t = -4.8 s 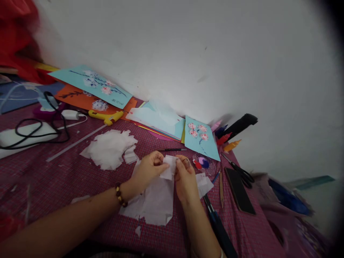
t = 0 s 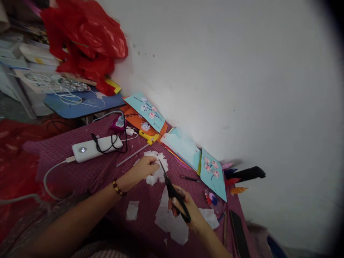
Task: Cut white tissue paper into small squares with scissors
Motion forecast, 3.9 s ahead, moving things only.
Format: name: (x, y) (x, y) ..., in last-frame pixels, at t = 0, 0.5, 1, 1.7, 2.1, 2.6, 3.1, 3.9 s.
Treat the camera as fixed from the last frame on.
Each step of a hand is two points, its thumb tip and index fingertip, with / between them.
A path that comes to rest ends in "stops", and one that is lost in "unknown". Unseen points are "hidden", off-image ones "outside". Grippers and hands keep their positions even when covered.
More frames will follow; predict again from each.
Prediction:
black-handled scissors: (171, 190) (181, 179) (183, 165) (186, 171) stops
small white tissue strip: (160, 168) (156, 148) (165, 146) (169, 156) (159, 144) (160, 146) (171, 159) (169, 159)
left hand: (159, 168)/(156, 169) (159, 147)/(156, 148) (168, 145)/(162, 144) (170, 150)/(165, 152) (162, 143)/(157, 143) (163, 146)/(158, 147) (168, 161)/(166, 161) (162, 160)/(161, 160)
right hand: (172, 199)/(166, 184) (179, 186)/(177, 173) (186, 170)/(186, 164) (169, 158)/(171, 164) (172, 169)/(172, 169) (158, 170)/(159, 169) (173, 156)/(171, 160) (173, 159)/(172, 160)

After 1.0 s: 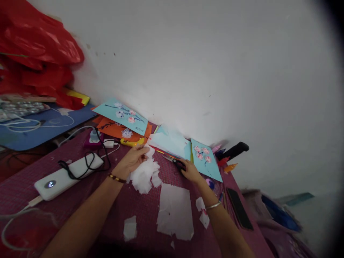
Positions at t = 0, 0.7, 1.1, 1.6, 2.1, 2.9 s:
small white tissue strip: (149, 151) (157, 161) (144, 151) (145, 153) (160, 163) (158, 163)
left hand: (152, 150)/(147, 150) (156, 154)/(152, 158) (146, 149)/(141, 150) (148, 151)/(143, 154) (157, 166)/(155, 166) (151, 166)/(150, 167)
right hand: (179, 167)/(178, 161) (157, 163)/(161, 168) (164, 171)/(165, 171) (149, 177)/(150, 177) (162, 159)/(161, 162) (162, 161)/(162, 162)

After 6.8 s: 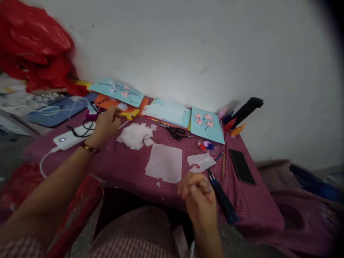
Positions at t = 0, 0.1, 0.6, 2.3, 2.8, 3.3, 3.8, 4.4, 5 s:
large white tissue sheet: (164, 163) (164, 163) (164, 163) (164, 163) (164, 163) (164, 163) (164, 156) (166, 166) (163, 170)
left hand: (120, 113)/(117, 111) (114, 109)/(120, 108) (133, 120)/(140, 120) (144, 140)/(146, 143) (122, 120)/(124, 118) (140, 166)/(146, 164) (156, 178)/(161, 159) (144, 168)/(154, 163) (145, 166)/(148, 168)
right hand: (182, 184)/(179, 190) (193, 172)/(191, 172) (188, 170)/(190, 170) unknown

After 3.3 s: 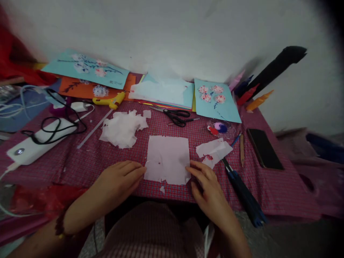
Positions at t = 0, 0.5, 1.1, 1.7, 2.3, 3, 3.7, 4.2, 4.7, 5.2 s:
large white tissue sheet: (168, 160) (169, 156) (174, 167) (170, 174) (171, 169) (172, 173) (169, 172) (167, 172) (169, 172) (167, 172)
left hand: (140, 179)/(148, 173) (164, 194)/(167, 167) (147, 178)/(159, 170) (147, 177)/(152, 177) (150, 164)/(154, 160) (153, 180)/(156, 153) (148, 168)/(152, 155) (153, 188)/(159, 183) (156, 202)/(162, 187) (147, 160)/(152, 150)
right hand: (195, 182)/(185, 172) (190, 175)/(189, 177) (199, 196)/(198, 199) (198, 184)/(196, 183) (190, 182)/(195, 164) (195, 178)/(197, 165) (188, 171)/(189, 159) (194, 175)/(196, 160) (193, 186)/(195, 168) (188, 171)/(188, 157)

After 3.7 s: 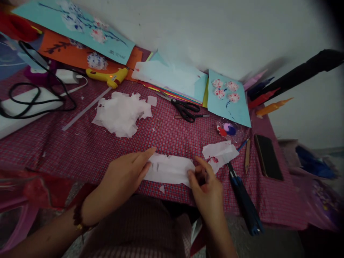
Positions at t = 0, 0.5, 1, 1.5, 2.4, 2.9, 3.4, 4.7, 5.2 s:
large white tissue sheet: (169, 169) (169, 169) (169, 169) (167, 169) (169, 170) (167, 169) (168, 170) (156, 198) (148, 201)
left hand: (149, 163)/(154, 150) (155, 190)/(162, 184) (154, 201)/(162, 186) (149, 156)/(156, 144) (148, 157)/(145, 161) (148, 157)/(148, 156) (153, 152)/(157, 150) unknown
right hand: (191, 171)/(194, 159) (200, 179)/(203, 161) (195, 188)/(200, 170) (192, 172)/(194, 157) (197, 175)/(200, 163) (191, 173)/(193, 162) (190, 165)/(187, 157) (174, 213)/(167, 212) (249, 203)/(248, 190)

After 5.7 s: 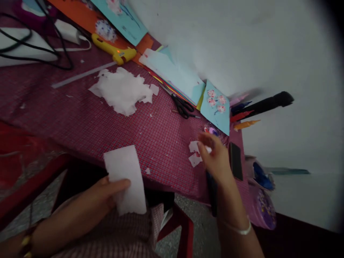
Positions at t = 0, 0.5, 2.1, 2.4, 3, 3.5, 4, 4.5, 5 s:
black-handled scissors: (180, 104) (180, 101) (184, 214) (178, 209) (174, 144) (170, 143) stops
large white tissue sheet: (126, 179) (118, 174) (134, 162) (132, 159) (134, 155) (139, 160) (189, 120) (137, 147) (136, 151)
left hand: (131, 182)/(136, 177) (114, 167)/(129, 166) (144, 177)/(141, 190) (133, 192)/(136, 209) (144, 184)/(144, 182) (146, 173)/(149, 164) (152, 97)/(145, 96) (99, 186)/(107, 184) (126, 166)/(140, 175)
right hand: (200, 142)/(200, 133) (185, 110)/(186, 102) (180, 221)/(171, 230) (174, 217)/(172, 223) (177, 158)/(181, 143) (159, 168)/(158, 170) (210, 134)/(213, 138) (149, 181)/(142, 183) (174, 168)/(180, 150)

